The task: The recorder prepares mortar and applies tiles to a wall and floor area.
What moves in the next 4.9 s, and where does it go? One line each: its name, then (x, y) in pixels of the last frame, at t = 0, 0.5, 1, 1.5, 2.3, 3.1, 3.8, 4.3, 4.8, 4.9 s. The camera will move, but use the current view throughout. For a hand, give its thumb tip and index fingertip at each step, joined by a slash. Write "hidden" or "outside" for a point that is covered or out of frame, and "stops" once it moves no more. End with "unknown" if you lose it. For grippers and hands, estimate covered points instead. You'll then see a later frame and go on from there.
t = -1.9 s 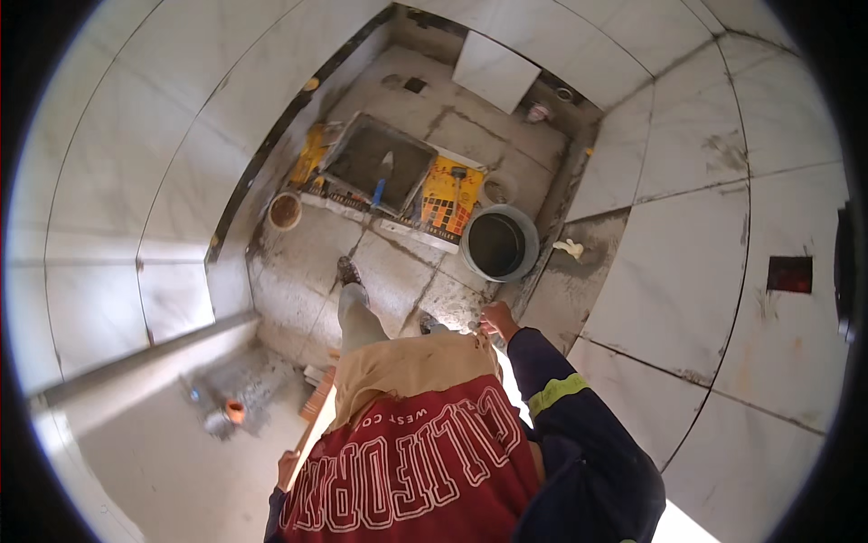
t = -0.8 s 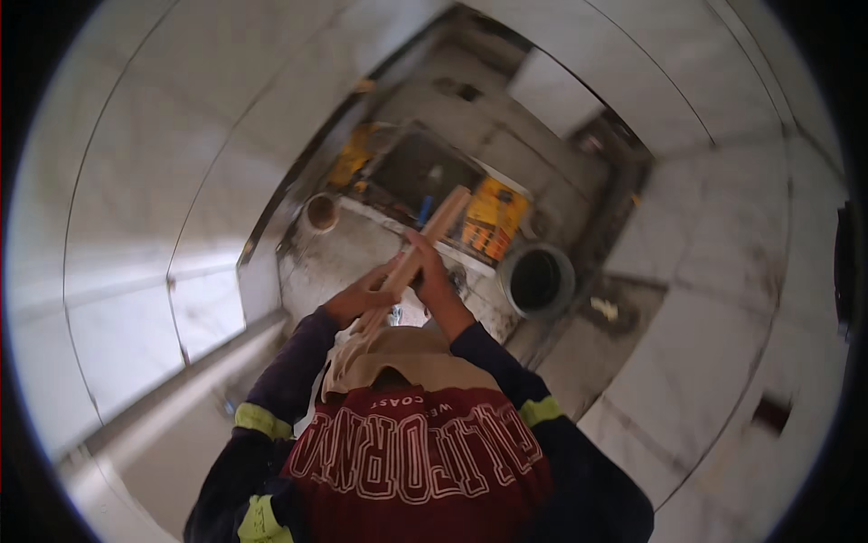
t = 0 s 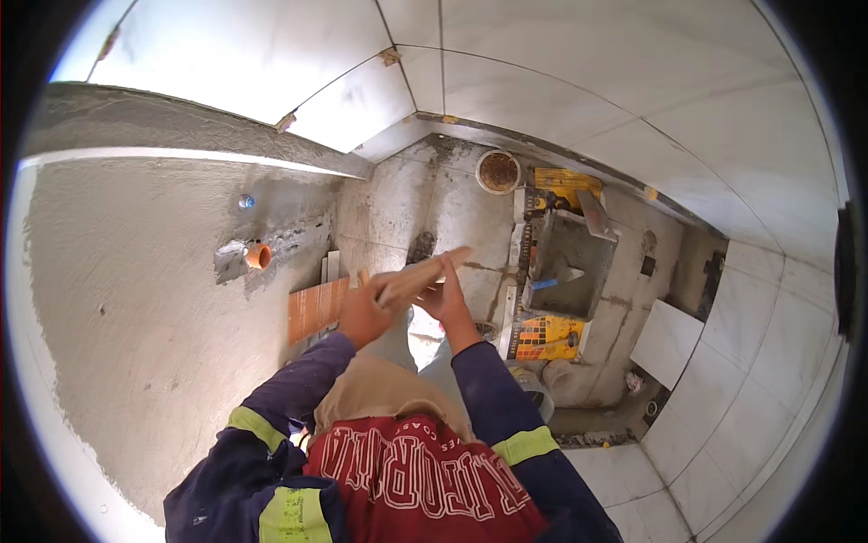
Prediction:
bundle of cut tile strips: (418, 277) (338, 210) (334, 193) (339, 192) (330, 186) stops
long white tile strip with terracotta back: hidden hidden hidden hidden hidden (320, 193) (395, 272) (339, 267) (106, 156) (55, 163)
left hand: (399, 299)/(392, 281) (326, 214)/(316, 207) (321, 197)/(311, 187) (323, 192)/(313, 186) (311, 189)/(303, 180) (324, 195)/(314, 195) (312, 350)/(312, 335) (307, 341)/(249, 318) (56, 230)/(66, 203) unknown
right hand: (446, 259)/(422, 269) (460, 371)/(456, 375) (453, 374)/(452, 377) (451, 372)/(449, 374) (447, 370)/(445, 374) (455, 364)/(454, 367) (421, 292)/(407, 282) (306, 236)/(302, 228) (264, 170)/(277, 194) (219, 174)/(229, 184)

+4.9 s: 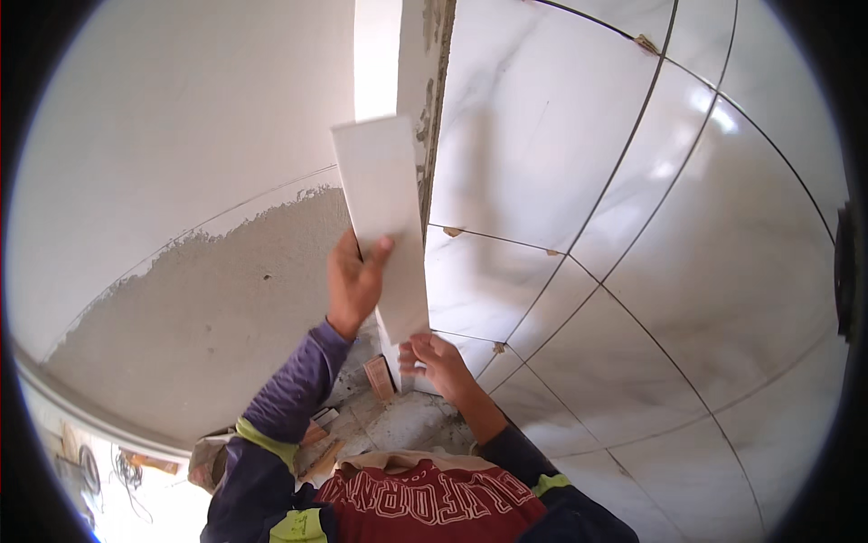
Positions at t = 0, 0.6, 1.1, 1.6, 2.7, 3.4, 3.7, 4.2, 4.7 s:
long white tile strip with terracotta back: (388, 228) (386, 130) (396, 126) (399, 129) (386, 128) (387, 132) (386, 132) (391, 104) (390, 122)
left hand: (390, 236)/(385, 228) (392, 123)/(376, 115) (392, 110)/(373, 91) (391, 113)/(380, 92) (383, 111)/(367, 96) (389, 140)/(368, 111) (386, 143)/(362, 117) (388, 109)/(373, 89) (387, 103)/(368, 85)
right hand: (418, 340)/(409, 345) (399, 254)/(395, 259) (402, 245)/(397, 251) (403, 243)/(398, 252) (400, 244)/(396, 253) (402, 242)/(398, 251) (400, 245)/(399, 251) (406, 230)/(401, 231) (400, 226)/(395, 229)

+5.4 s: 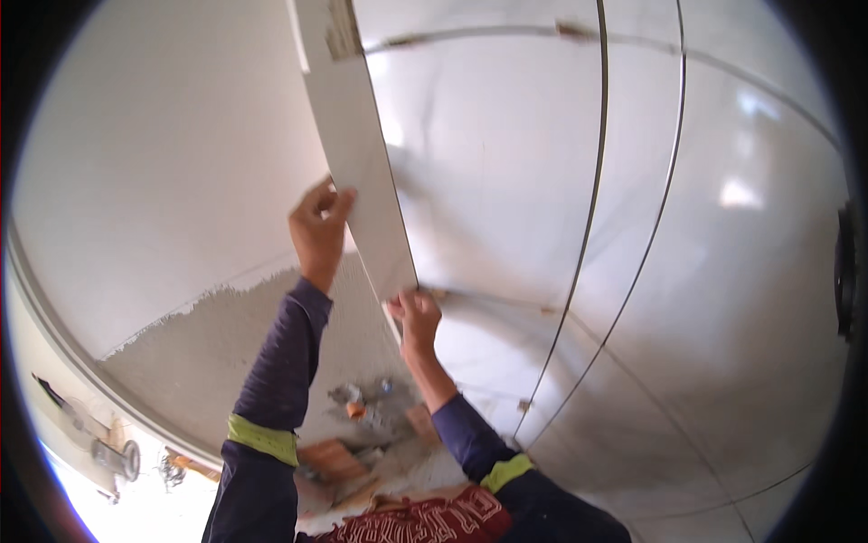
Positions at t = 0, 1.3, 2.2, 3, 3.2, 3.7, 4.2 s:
long white tile strip with terracotta back: (364, 179) (376, 175) (388, 184) (414, 161) (414, 158) (412, 164) (408, 175)
left hand: (349, 192)/(335, 178) (365, 200)/(340, 168) (371, 193)/(352, 159) (374, 193)/(366, 158) (375, 195)/(367, 157) (380, 194)/(370, 148) (385, 197)/(372, 145)
right hand: (402, 292)/(401, 294) (412, 288)/(409, 290) (389, 295)/(409, 283) (405, 290)/(436, 272) stops

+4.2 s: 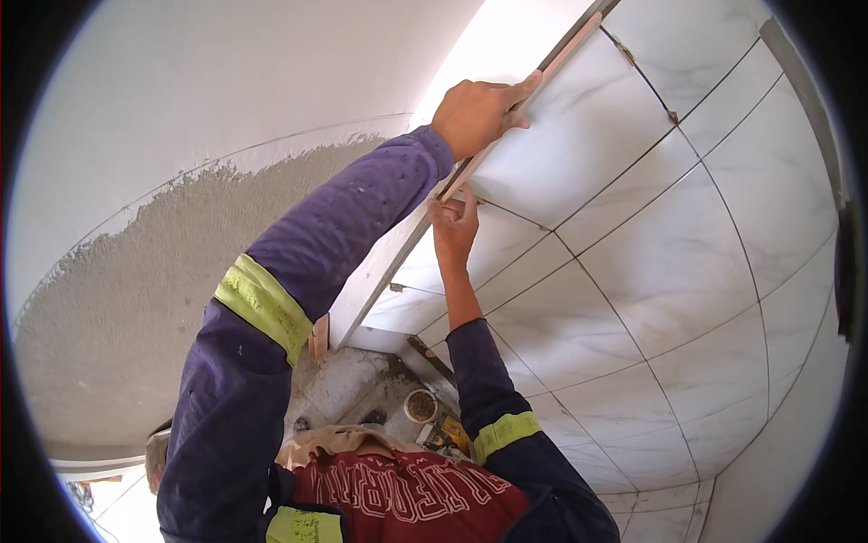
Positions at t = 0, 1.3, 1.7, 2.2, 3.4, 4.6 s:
long white tile strip with terracotta back: (518, 105) (510, 124) (497, 113) (494, 90) (437, 161) (330, 363)
left hand: (530, 123)/(538, 77) (516, 104)/(519, 54) (500, 102)/(494, 55) (489, 99)/(482, 52) (429, 174)/(417, 159) (320, 362)/(321, 354)
right hand: (432, 203)/(460, 185) (420, 396)/(423, 393) (440, 390)/(443, 387) (412, 391)/(413, 387) (419, 350)/(422, 356) (375, 426)/(378, 422)

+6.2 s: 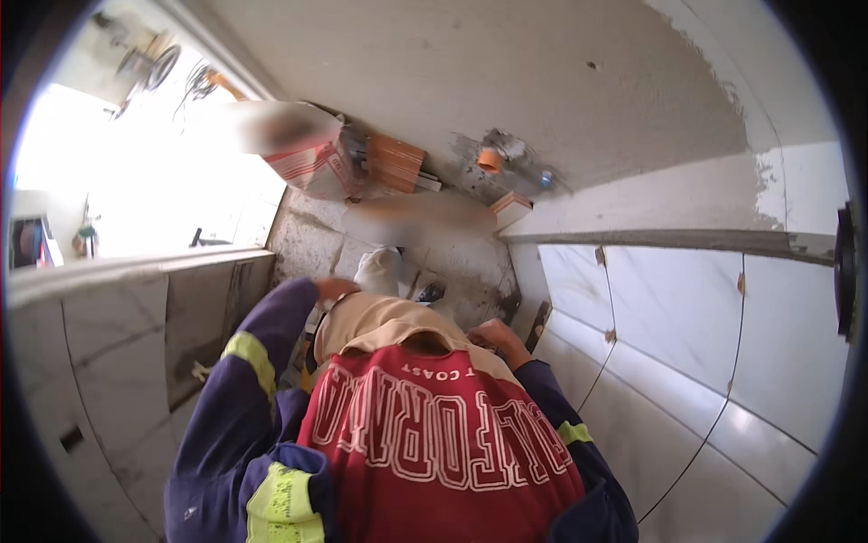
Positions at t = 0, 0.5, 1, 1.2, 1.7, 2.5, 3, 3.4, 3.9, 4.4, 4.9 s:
small white plastic pail: hidden hidden (301, 378) (301, 378) (301, 378) (301, 378) (301, 378) (301, 378) (284, 373) (277, 395) (277, 336)
left hand: (356, 291)/(364, 283) (350, 361)/(364, 360) (342, 344)/(351, 339) (349, 345)/(353, 340) (278, 315)/(261, 326) (329, 330)/(319, 350) (377, 265)/(382, 275) (373, 210)/(395, 231) (345, 259)/(379, 266) (356, 260)/(387, 276) (364, 252)/(394, 264)
right hand: (475, 334)/(476, 335) (470, 294)/(465, 286) (378, 241)/(383, 245) (336, 231)/(342, 227) (263, 162)/(264, 167) (239, 252)/(246, 261) (273, 314)/(267, 312) (310, 356)/(307, 353) (293, 356)/(291, 354) (263, 384)/(259, 383) (274, 333)/(273, 335)

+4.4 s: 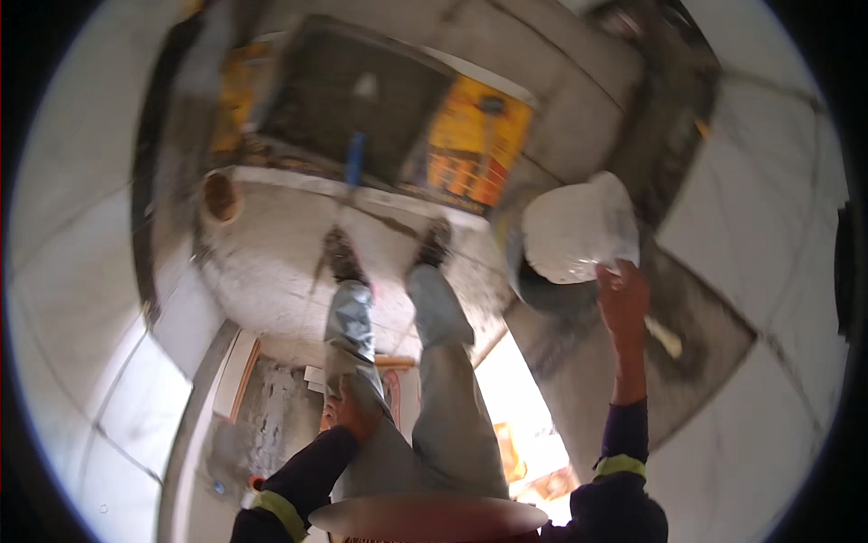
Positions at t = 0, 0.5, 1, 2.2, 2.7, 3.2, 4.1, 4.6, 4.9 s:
small white plastic pail: (579, 231) (542, 256) (542, 244) (385, 160) (373, 155) (391, 145) (585, 260) (500, 254) (500, 254)
left hand: (376, 412)/(339, 378) (369, 410)/(335, 379) (374, 412)/(341, 381) (402, 397)/(365, 378) (431, 468)/(435, 439) (406, 500)/(413, 488) (290, 190)/(296, 187) (231, 103)/(228, 93) (251, 95)/(249, 83)
right hand: (597, 264)/(603, 261) (545, 253)/(548, 247) (547, 257)/(549, 252) (411, 164)/(410, 157) (394, 159)/(391, 150) (394, 159)/(390, 153) (601, 288)/(613, 284) (570, 232)/(576, 229) (366, 147)/(391, 149)

